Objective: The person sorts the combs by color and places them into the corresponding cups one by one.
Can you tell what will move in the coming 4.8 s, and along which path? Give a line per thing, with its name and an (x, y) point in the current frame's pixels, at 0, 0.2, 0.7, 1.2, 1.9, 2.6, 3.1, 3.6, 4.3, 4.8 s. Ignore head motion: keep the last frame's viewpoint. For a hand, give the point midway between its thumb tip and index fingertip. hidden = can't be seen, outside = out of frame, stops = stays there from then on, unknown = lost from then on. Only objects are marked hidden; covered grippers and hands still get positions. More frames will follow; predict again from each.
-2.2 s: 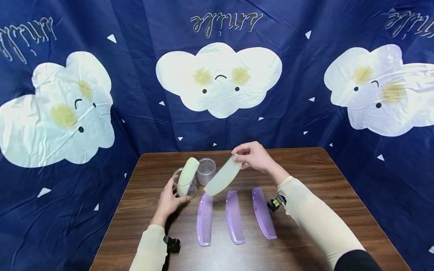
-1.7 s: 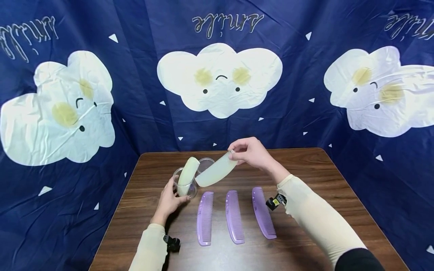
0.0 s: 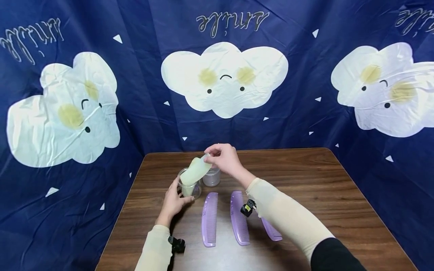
right hand: (198, 157) (196, 156) (192, 153) (187, 154) (188, 154) (205, 159) (219, 166) (233, 172) (248, 182) (253, 188)

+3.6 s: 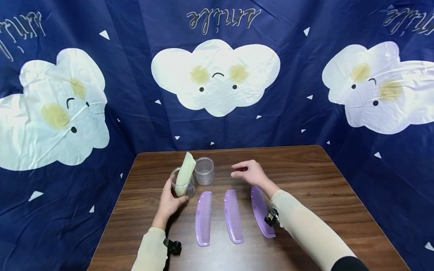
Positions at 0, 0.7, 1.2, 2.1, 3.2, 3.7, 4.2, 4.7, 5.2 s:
purple comb: (261, 213) (261, 213) (261, 213) (259, 201) (255, 207) (255, 206) (252, 200) (243, 185) (233, 168)
right hand: (226, 171) (242, 181) (246, 186) (247, 190) (252, 191) (252, 189) (250, 183) (247, 168) (243, 153)

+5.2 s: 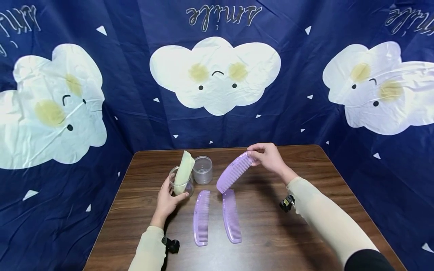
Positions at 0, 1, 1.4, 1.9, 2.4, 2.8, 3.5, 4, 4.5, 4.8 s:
purple comb: (235, 171) (221, 149) (217, 151) (212, 155) (209, 159) stops
right hand: (242, 153) (228, 137) (222, 137) (214, 139) (210, 142) (206, 145) (209, 146) (215, 146) (218, 157) (218, 165)

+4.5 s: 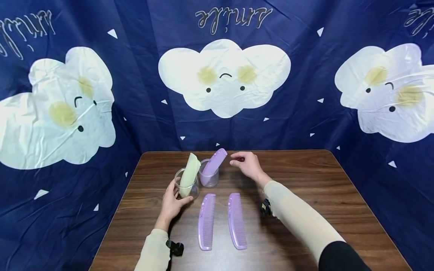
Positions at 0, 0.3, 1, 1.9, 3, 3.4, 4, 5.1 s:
purple comb: (236, 221) (236, 221) (236, 221) (236, 221) (234, 223) (235, 222) (233, 222) (229, 214)
right hand: (225, 160) (225, 168) (225, 179) (226, 189) (228, 201) (228, 200) (231, 202) (235, 196)

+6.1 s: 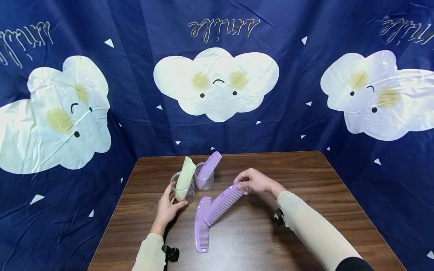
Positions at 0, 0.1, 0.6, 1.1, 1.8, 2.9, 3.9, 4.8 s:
purple comb: (224, 203) (224, 201) (225, 191) (225, 177) (221, 159) (213, 163) (210, 166) (209, 167)
right hand: (230, 187) (230, 185) (231, 175) (232, 163) (229, 149) (216, 150) (211, 151) (213, 152)

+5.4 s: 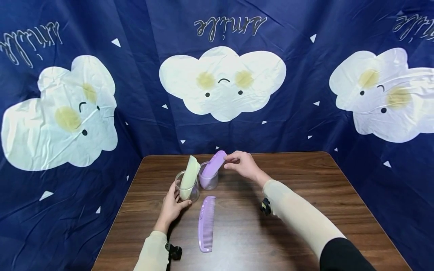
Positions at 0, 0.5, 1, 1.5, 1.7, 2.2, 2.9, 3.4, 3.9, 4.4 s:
right hand: (219, 163) (216, 173) (212, 184) (210, 191) (208, 195) (206, 202) (203, 206) (206, 207) (208, 208) (210, 206)

